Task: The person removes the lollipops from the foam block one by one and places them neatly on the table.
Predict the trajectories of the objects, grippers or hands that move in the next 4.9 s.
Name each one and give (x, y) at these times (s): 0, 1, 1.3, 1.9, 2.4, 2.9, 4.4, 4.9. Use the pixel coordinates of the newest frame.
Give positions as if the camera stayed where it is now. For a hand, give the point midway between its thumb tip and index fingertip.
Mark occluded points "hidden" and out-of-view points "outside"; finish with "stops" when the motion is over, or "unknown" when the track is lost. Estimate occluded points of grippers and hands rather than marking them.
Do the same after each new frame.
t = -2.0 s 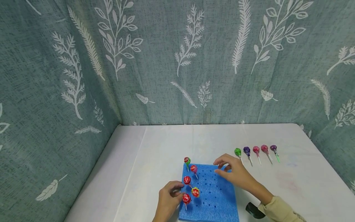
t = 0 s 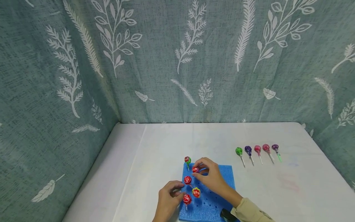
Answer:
pink lollipop with red top: (196, 171) (211, 164) (216, 163) (222, 163) (227, 163) (232, 165) (241, 171) (244, 173)
right hand: (188, 169) (203, 163) (208, 161) (215, 161) (219, 160) (224, 162) (233, 168) (236, 170)

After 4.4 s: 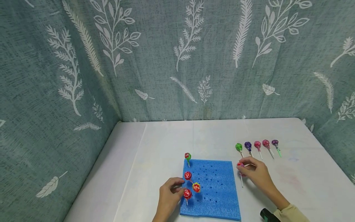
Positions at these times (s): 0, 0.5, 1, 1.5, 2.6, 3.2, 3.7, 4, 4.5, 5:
pink lollipop with red top: (240, 166) (243, 168) (244, 171) stops
right hand: (233, 164) (236, 165) (237, 169) (237, 170) (241, 155) (228, 154) (219, 152) (213, 152) (203, 153) (195, 154)

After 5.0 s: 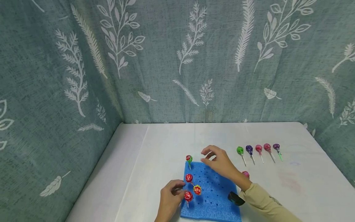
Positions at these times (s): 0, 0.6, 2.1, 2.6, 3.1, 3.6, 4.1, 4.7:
green lollipop with red top: (189, 159) (189, 159) (184, 162) (188, 159) (196, 160) (204, 160) (210, 161) (220, 160)
right hand: (197, 156) (187, 159) (178, 161) (181, 158) (189, 159) (197, 160) (203, 160) (213, 158)

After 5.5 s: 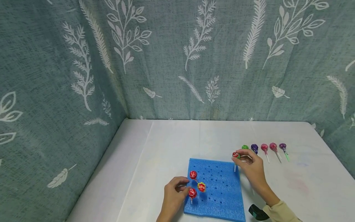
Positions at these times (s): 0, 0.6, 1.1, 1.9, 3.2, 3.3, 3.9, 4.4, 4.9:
green lollipop with red top: (236, 156) (243, 156) (249, 157) (256, 166) (262, 171) (263, 171) stops
right hand: (230, 154) (236, 154) (243, 154) (249, 162) (254, 167) stops

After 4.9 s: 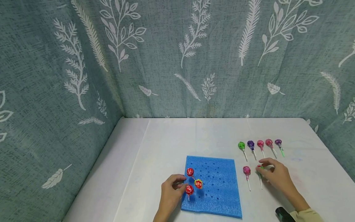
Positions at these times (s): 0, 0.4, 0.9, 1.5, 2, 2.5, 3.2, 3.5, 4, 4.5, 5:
yellow lollipop with red top: (199, 184) (199, 184) (199, 184) (199, 184) (199, 184) (199, 184) (199, 184) (197, 185) (196, 188) (199, 184) (205, 174)
right hand: (252, 164) (251, 161) (243, 158) (228, 161) (215, 163) (206, 169) (195, 179) (190, 186) (189, 187) (193, 184) (199, 173)

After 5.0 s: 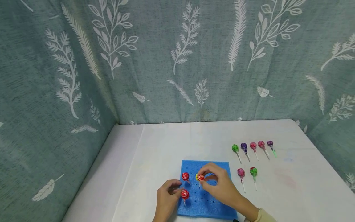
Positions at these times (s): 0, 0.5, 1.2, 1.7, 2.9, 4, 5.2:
yellow lollipop with red top: (200, 178) (215, 167) (240, 159) (251, 159) (262, 161) (264, 167) (263, 168)
right hand: (194, 177) (209, 167) (234, 156) (244, 156) (254, 157) (255, 161) (255, 167)

